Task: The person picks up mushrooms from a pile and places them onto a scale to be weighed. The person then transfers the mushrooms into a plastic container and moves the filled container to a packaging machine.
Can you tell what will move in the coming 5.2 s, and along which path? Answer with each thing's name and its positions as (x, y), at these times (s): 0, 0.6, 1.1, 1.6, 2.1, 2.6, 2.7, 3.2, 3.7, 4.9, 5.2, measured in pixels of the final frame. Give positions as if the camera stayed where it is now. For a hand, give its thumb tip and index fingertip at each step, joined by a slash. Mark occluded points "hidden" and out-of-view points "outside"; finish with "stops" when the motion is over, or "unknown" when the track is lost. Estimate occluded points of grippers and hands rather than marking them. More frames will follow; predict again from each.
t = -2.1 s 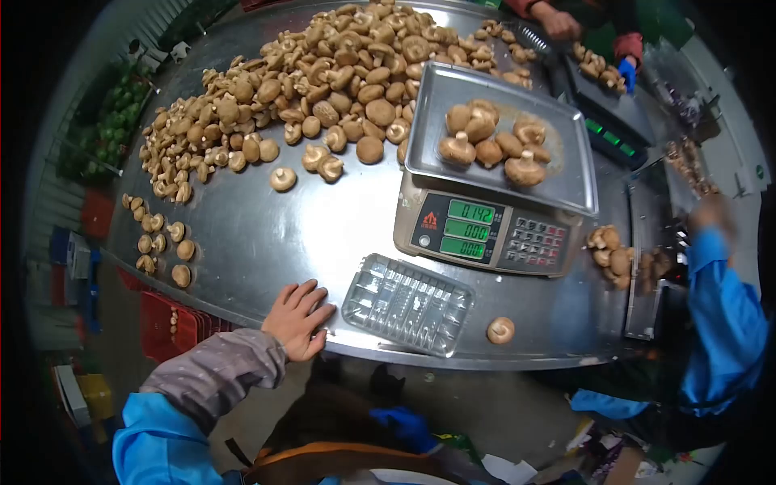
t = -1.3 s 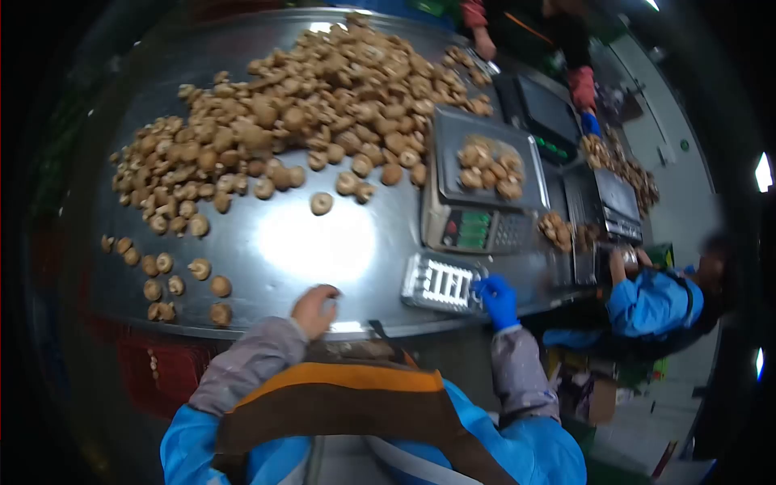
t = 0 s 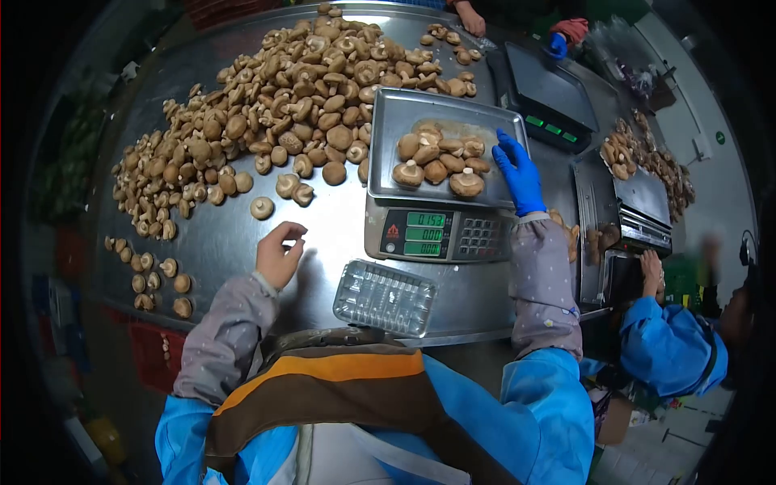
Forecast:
clear plastic tray of mushrooms: (441, 159) (446, 159) (447, 161) (447, 161) (454, 153) (472, 170) (508, 196) (550, 283) (530, 277) stops
clear plastic tray of mushrooms: hidden hidden hidden hidden hidden hidden hidden hidden (400, 287) (306, 279) (287, 269)
left hand: (300, 242)/(301, 232) (424, 191)/(423, 121) (374, 148)/(354, 118) (300, 160)/(287, 132) (471, 174)/(480, 128) (484, 169)/(447, 134) (517, 201)/(487, 160) (541, 293)/(537, 257) (384, 281)/(383, 263) (186, 246)/(162, 232) (100, 264)/(103, 260)
right hand: (495, 150)/(500, 133) (476, 146)/(485, 134) (511, 156)/(511, 149) (515, 236)/(515, 225) (510, 227)/(512, 214) (494, 175)/(513, 163) (530, 210)/(549, 194) (563, 291)/(575, 278) (424, 287)/(420, 256) (310, 252)/(298, 245) (290, 246)/(286, 241)

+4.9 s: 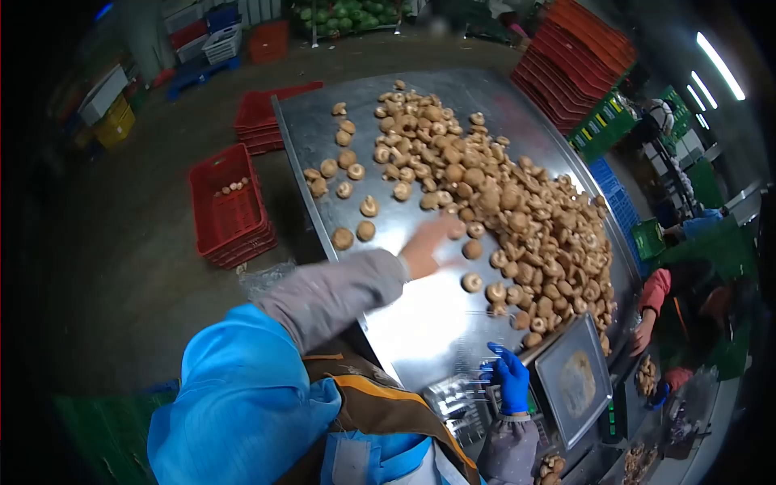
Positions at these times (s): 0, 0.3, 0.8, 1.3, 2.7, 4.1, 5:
clear plastic tray of mushrooms: (473, 366) (449, 335) (437, 272) (451, 283) (520, 354) (434, 255) (575, 378)
left hand: (462, 262)/(460, 229) (325, 109)/(326, 109) (389, 148)/(390, 140) (407, 72)/(414, 80) (442, 174)/(443, 156) (430, 207)/(436, 174) (571, 387)/(574, 353)
right hand: (499, 361)/(493, 347) (473, 332)/(469, 323) (461, 262)/(459, 260) (462, 283)/(460, 285) (507, 368)/(524, 362) (455, 274)/(443, 270) (576, 385)/(573, 376)

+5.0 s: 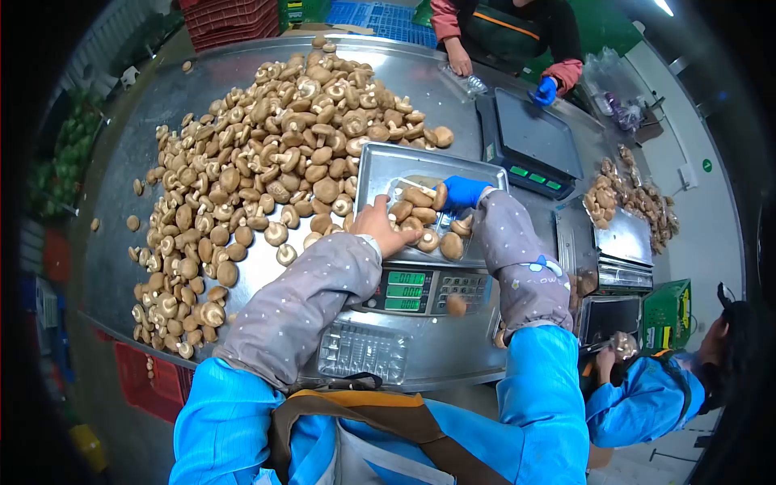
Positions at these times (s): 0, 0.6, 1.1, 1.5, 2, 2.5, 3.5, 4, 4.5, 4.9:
clear plastic tray of mushrooms: (424, 212) (425, 217) (425, 217) (425, 217) (425, 217) (425, 217) (417, 212) (427, 215) (425, 251) (435, 304)
brown mushroom: (456, 304) (451, 363) (469, 219) (454, 215) (454, 215) (454, 215) hidden hidden hidden hidden
left hand: (416, 234)/(384, 200) (364, 209)/(352, 200) (312, 218)/(313, 200) (310, 256)/(310, 231) (314, 266)/(308, 239) (307, 284)/(313, 266) (391, 243)/(377, 176) (407, 233)/(386, 173) (395, 269)/(370, 213) (407, 332)/(412, 280)
right hand: (443, 209)/(432, 202) (455, 359)/(459, 336) (462, 228)/(473, 218) (319, 245)/(313, 231) (353, 263)/(350, 250) (347, 280)/(338, 236) (426, 227)/(430, 187) (463, 201)/(482, 183) (461, 254)/(480, 240) (477, 315)/(478, 310)

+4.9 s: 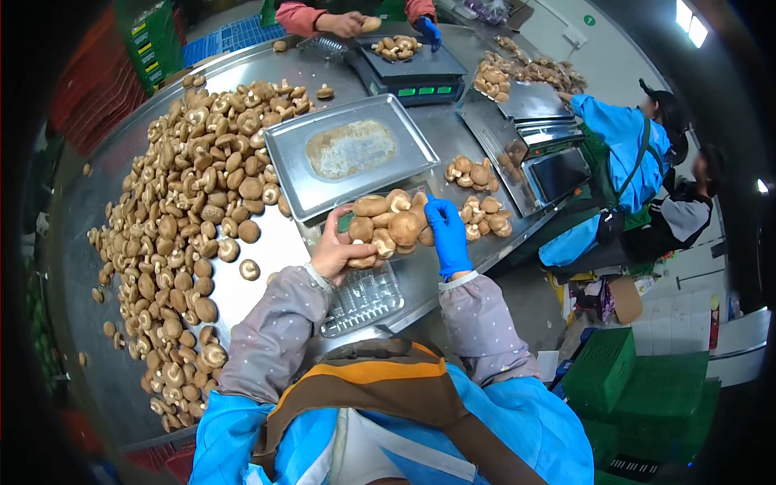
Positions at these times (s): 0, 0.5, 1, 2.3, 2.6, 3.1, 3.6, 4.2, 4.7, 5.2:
clear plastic tray of mushrooms: (388, 224) (392, 238) (420, 232) (451, 132) stops
clear plastic tray of mushrooms: hidden hidden hidden hidden hidden (357, 305) (343, 294) (173, 413) (126, 419) (186, 359)
left hand: (372, 248)/(353, 208) (384, 259)/(375, 223) (406, 251)/(388, 214) (456, 129)/(439, 116) (349, 229)/(338, 223) (337, 293)/(335, 290) (335, 281)/(326, 279) (183, 430)/(169, 420) (137, 431)/(133, 427) (176, 365)/(166, 354)
right hand: (426, 207)/(426, 205) (442, 212)/(444, 221) (468, 210)/(469, 193) (469, 125)/(474, 120) (386, 229)/(375, 200) (350, 288)/(338, 267) (349, 285)/(337, 272) (194, 387)/(192, 389) (177, 434)/(171, 425) (169, 363)/(164, 364)

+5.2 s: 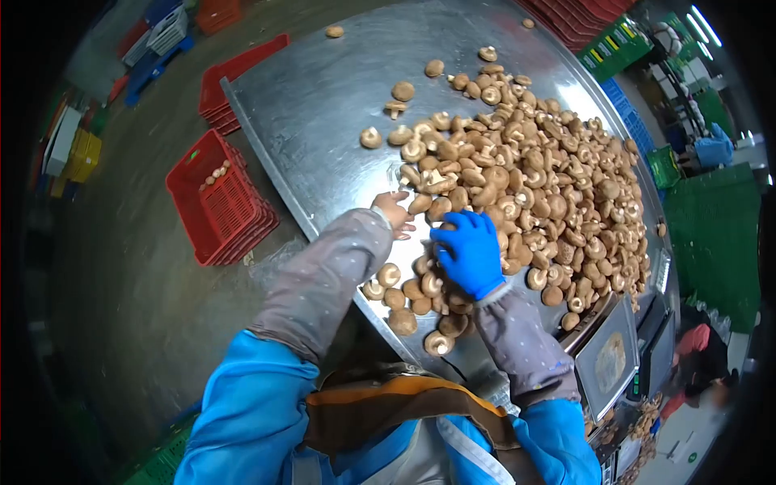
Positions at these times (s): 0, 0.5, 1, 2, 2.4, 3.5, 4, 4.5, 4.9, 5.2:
clear plastic tray of mushrooms: (412, 230) (488, 251) (557, 297) (612, 380) (612, 380) (609, 379) (613, 383) (613, 383) (615, 393) (603, 372)
brown mushroom: hidden hidden hidden hidden hidden (520, 339) (520, 339) (534, 375) hidden hidden
left hand: (404, 217)/(408, 195) (459, 220)/(462, 203) (555, 326)/(560, 306) (607, 362)/(614, 332) (598, 369)/(606, 343) (595, 387)/(621, 346) (511, 310)/(521, 303) (550, 379)/(551, 364) (595, 419)/(633, 384) (597, 401)/(626, 370)
right hand: (443, 249)/(437, 237) (541, 293)/(542, 282) (577, 348)/(582, 323) (622, 400)/(638, 381) (630, 382)/(638, 372) (620, 393)/(633, 384) (543, 415)/(551, 405) (548, 422)/(575, 406) (619, 413)/(637, 406) (627, 379)/(629, 369)

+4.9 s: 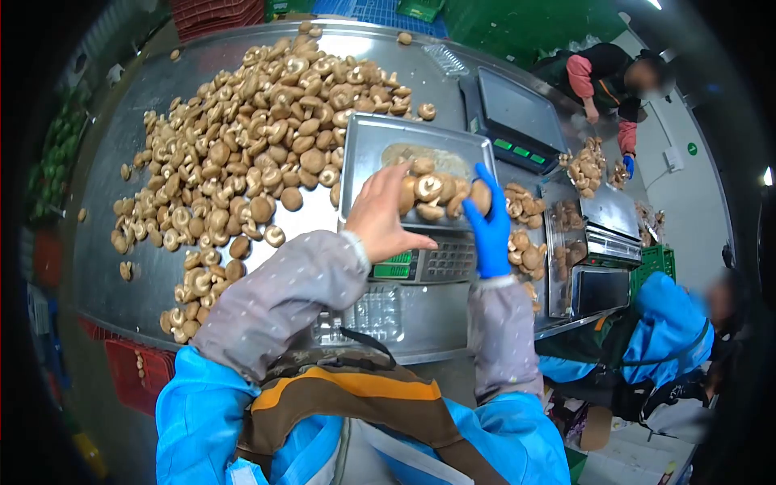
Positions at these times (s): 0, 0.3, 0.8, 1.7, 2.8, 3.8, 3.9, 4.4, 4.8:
clear plastic tray of mushrooms: (436, 192) (431, 188) (430, 189) (428, 194) (514, 226) (617, 205) (617, 207) (621, 211) hidden
left hand: (425, 243)/(406, 165) (444, 219)/(433, 161) (444, 217)/(436, 162) (402, 202)/(369, 173) (488, 236)/(484, 198) (603, 213)/(588, 202) (598, 211)/(588, 189) (362, 276)/(356, 259) (333, 288)/(334, 286)
right hand: (458, 202)/(480, 170) (451, 164)/(448, 155) (444, 171)/(441, 158) (468, 194)/(471, 181) (536, 328)/(536, 315) (508, 374)/(504, 367) (508, 372)/(504, 365) (489, 299)/(485, 287) (346, 293)/(342, 272)

